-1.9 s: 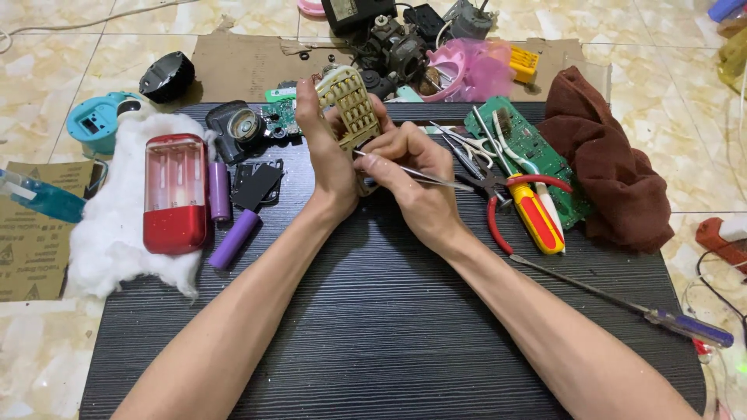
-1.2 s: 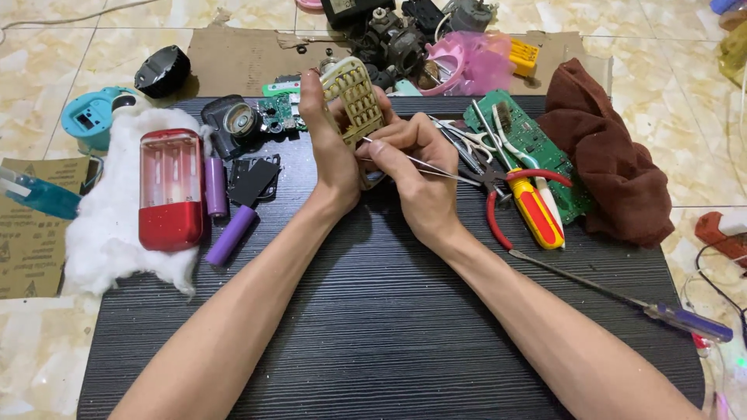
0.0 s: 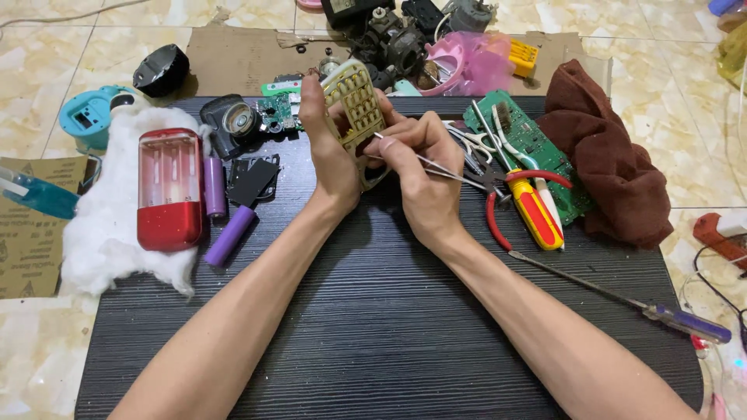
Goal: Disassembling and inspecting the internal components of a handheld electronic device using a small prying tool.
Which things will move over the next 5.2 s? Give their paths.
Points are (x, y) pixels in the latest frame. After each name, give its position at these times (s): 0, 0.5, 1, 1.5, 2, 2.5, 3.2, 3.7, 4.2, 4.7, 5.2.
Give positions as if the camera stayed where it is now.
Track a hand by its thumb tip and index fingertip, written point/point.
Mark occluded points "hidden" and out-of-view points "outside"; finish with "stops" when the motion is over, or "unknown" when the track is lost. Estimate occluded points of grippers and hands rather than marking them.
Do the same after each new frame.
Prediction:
right hand: (386, 145)/(395, 148) (378, 149)/(385, 161) (389, 142)/(400, 149) (392, 141)/(400, 148) (384, 147)/(393, 152) (389, 144)/(394, 145) (378, 143)/(385, 155) (375, 142)/(384, 155) (380, 149)/(386, 153) (386, 144)/(393, 145) (387, 145)/(394, 148)

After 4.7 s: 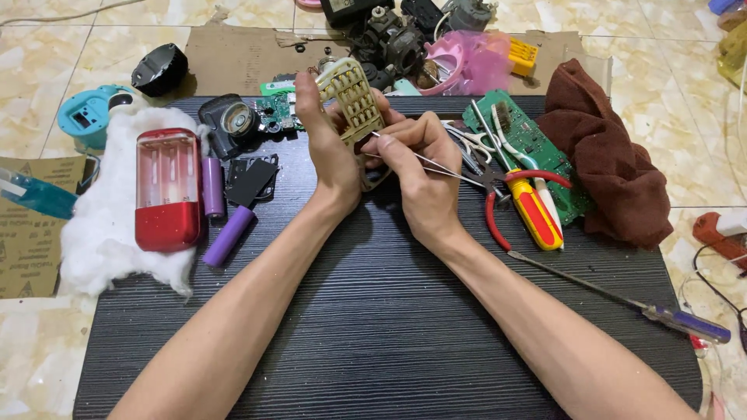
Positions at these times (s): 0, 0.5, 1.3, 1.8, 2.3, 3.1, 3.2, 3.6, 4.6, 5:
left hand: (299, 87)/(386, 106) (303, 90)/(389, 109) (302, 88)/(387, 108) (300, 91)/(382, 112) (302, 91)/(386, 112) (296, 90)/(383, 111) (300, 91)/(386, 111) (302, 92)/(386, 108) (294, 82)/(385, 87) (307, 86)/(393, 95)
right hand: (386, 143)/(392, 144) (386, 144)/(394, 148) (382, 144)/(391, 149) (375, 152)/(382, 158) (379, 148)/(389, 153) (380, 147)/(387, 150) (376, 149)/(385, 151) (385, 141)/(395, 145) stops

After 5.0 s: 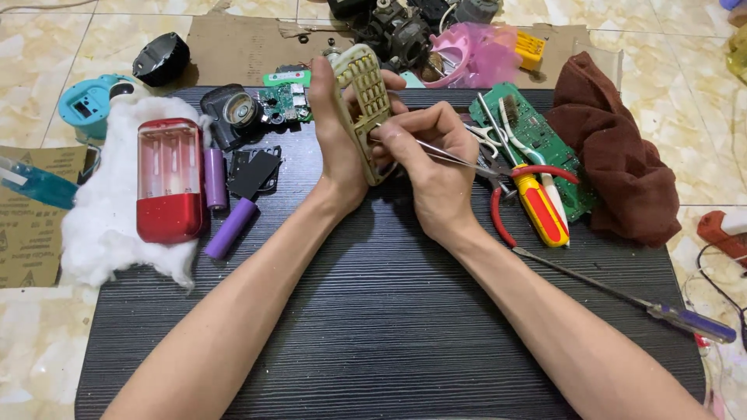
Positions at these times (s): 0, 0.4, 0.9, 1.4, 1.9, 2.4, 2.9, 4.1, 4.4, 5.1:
left hand: (313, 73)/(400, 84) (315, 73)/(399, 89) (311, 76)/(392, 90) (311, 75)/(390, 92) (302, 73)/(386, 90) (301, 71)/(384, 88) (314, 76)/(387, 85) (326, 83)/(391, 93) stops
right hand: (389, 133)/(400, 132) (387, 125)/(400, 125) (381, 131)/(392, 138) (377, 133)/(392, 141) (381, 129)/(389, 133) (380, 127)/(388, 130) (378, 127)/(393, 133) (372, 131)/(386, 141) (369, 134)/(384, 142) (370, 137)/(385, 146)

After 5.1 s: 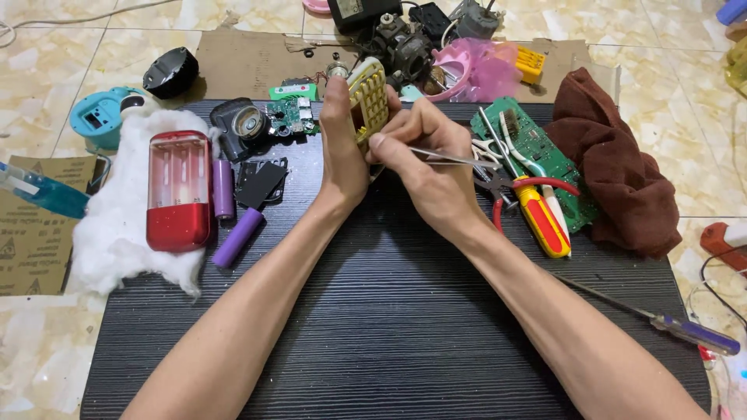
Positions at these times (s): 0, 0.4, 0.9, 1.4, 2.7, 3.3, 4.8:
metal tweezers: (433, 155) (434, 153) (437, 146) (443, 138) (440, 141) (451, 140) (444, 136)
right hand: (377, 142)/(391, 151) (380, 141)/(398, 150) (386, 138)/(404, 144) (392, 128)/(408, 135) (388, 132)/(409, 137) (403, 126)/(419, 134) (396, 123)/(408, 128)

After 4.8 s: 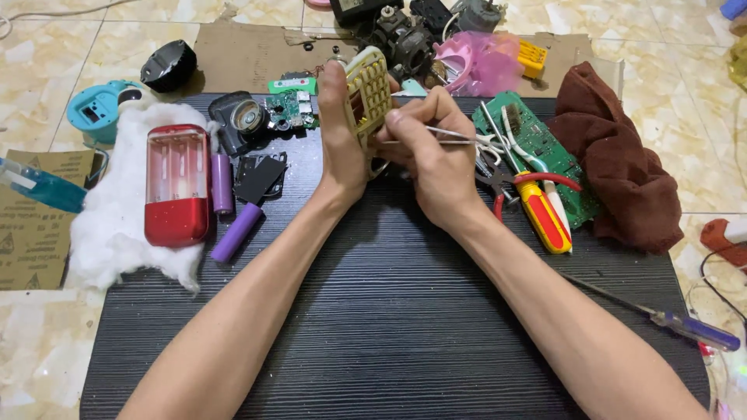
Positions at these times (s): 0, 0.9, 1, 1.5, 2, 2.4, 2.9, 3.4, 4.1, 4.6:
metal tweezers: (445, 133) (426, 166) (432, 152) (424, 168) (445, 141) (451, 135) (457, 138) (456, 137) (449, 136) (436, 150)
right hand: (397, 120)/(409, 125) (375, 147)/(388, 152) (384, 133)/(400, 139) (368, 149)/(383, 157) (396, 122)/(406, 126) (405, 119)/(420, 129) (408, 118)/(425, 124) (411, 115)/(422, 124) (401, 118)/(416, 129) (387, 134)/(401, 144)

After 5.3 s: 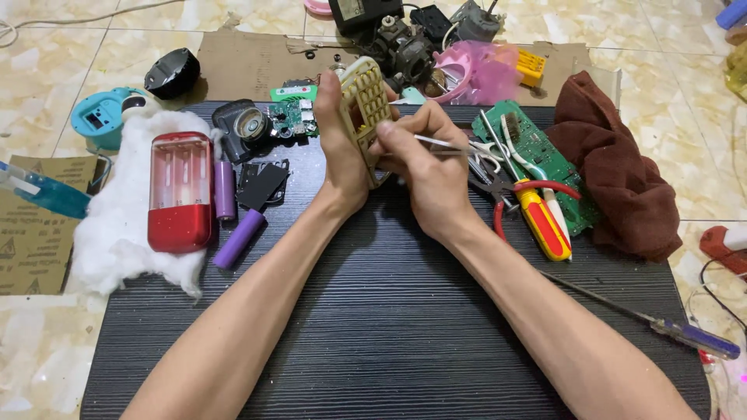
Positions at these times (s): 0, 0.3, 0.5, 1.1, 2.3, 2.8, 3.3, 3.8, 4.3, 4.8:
metal tweezers: (438, 142) (434, 146) (434, 148) (429, 152) (435, 140) (433, 142) (426, 150) stops
left hand: (327, 87)/(392, 96) (320, 86)/(391, 98) (326, 87)/(392, 97) (317, 85)/(391, 99) (304, 80)/(385, 97) (302, 82)/(381, 99) (303, 84)/(384, 99) stops
right hand: (387, 131)/(400, 140) (381, 136)/(397, 143) (382, 135)/(398, 142) (374, 137)/(387, 144) (386, 127)/(395, 129) (383, 129)/(390, 130) (373, 136)/(387, 137) (381, 129)/(393, 131) (375, 134)/(386, 136) (378, 130)/(388, 135)

